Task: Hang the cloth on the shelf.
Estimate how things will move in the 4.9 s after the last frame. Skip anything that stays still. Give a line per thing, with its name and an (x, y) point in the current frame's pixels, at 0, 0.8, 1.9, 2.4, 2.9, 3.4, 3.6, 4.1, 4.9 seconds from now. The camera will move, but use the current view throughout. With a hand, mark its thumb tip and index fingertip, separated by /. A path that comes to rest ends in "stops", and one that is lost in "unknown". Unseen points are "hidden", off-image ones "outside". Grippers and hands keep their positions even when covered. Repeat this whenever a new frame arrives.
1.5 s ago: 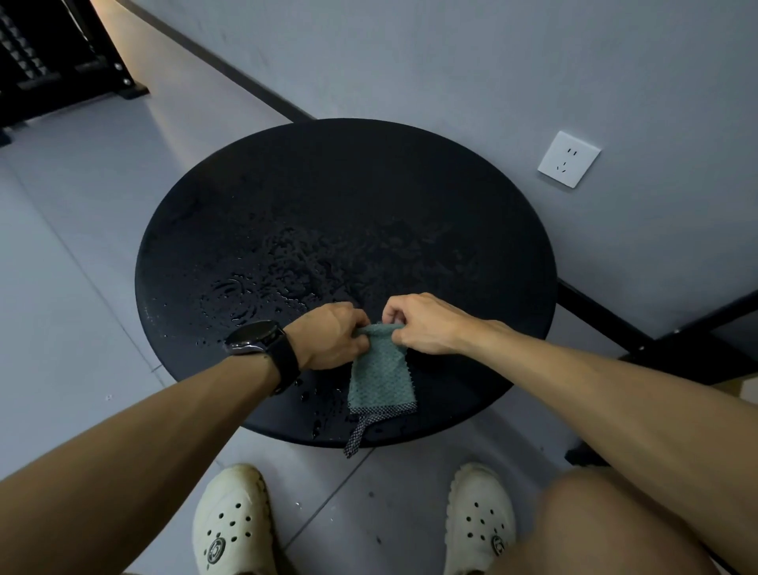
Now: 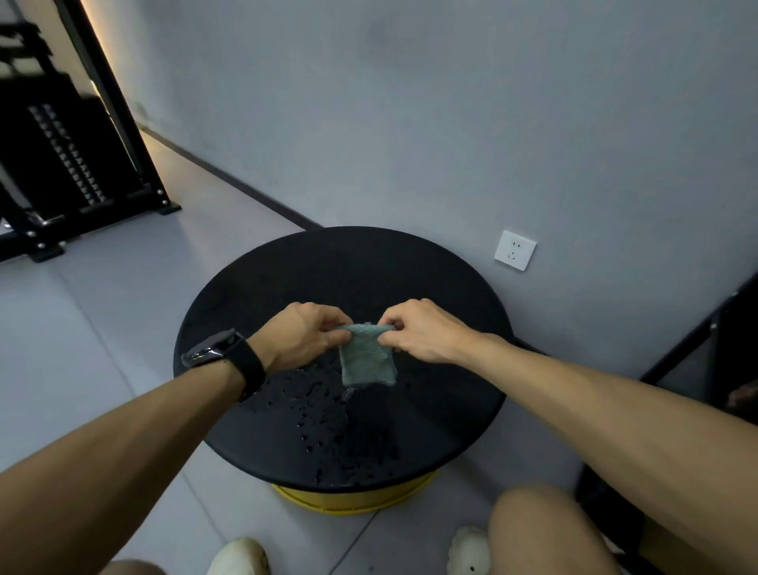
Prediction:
small green cloth: (367, 356) (391, 225) (697, 166) outside outside hidden hidden hidden hidden
left hand: (349, 329)/(354, 330) (365, 160)/(358, 162) (706, 11)/(665, 30) outside unknown
right hand: (379, 336)/(377, 338) (415, 177)/(416, 180) outside outside unknown

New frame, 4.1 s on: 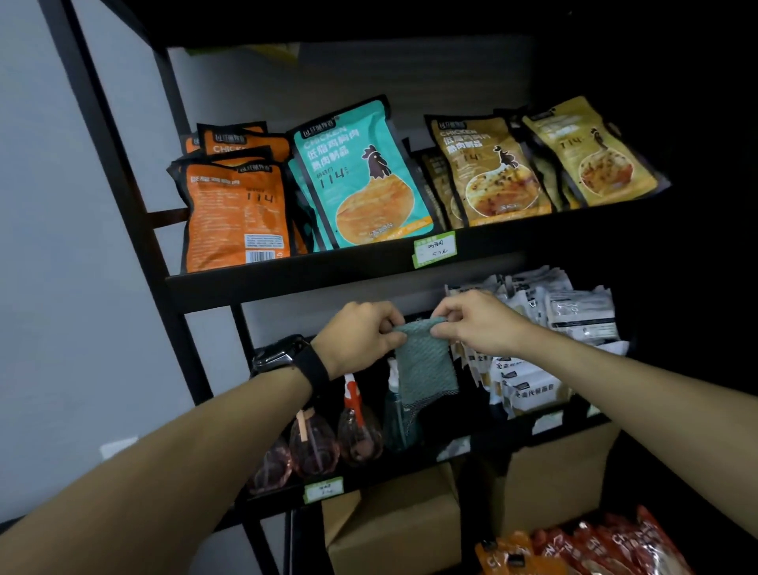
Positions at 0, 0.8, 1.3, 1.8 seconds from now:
small green cloth: (425, 362) (463, 410) (464, 437) (459, 437)
left hand: (403, 331)/(400, 328) (442, 387)/(440, 384) (444, 416)/(450, 414) (444, 418)/(450, 403)
right hand: (430, 330)/(432, 330) (465, 383)/(467, 383) (469, 416)/(469, 414) (458, 410)/(459, 410)

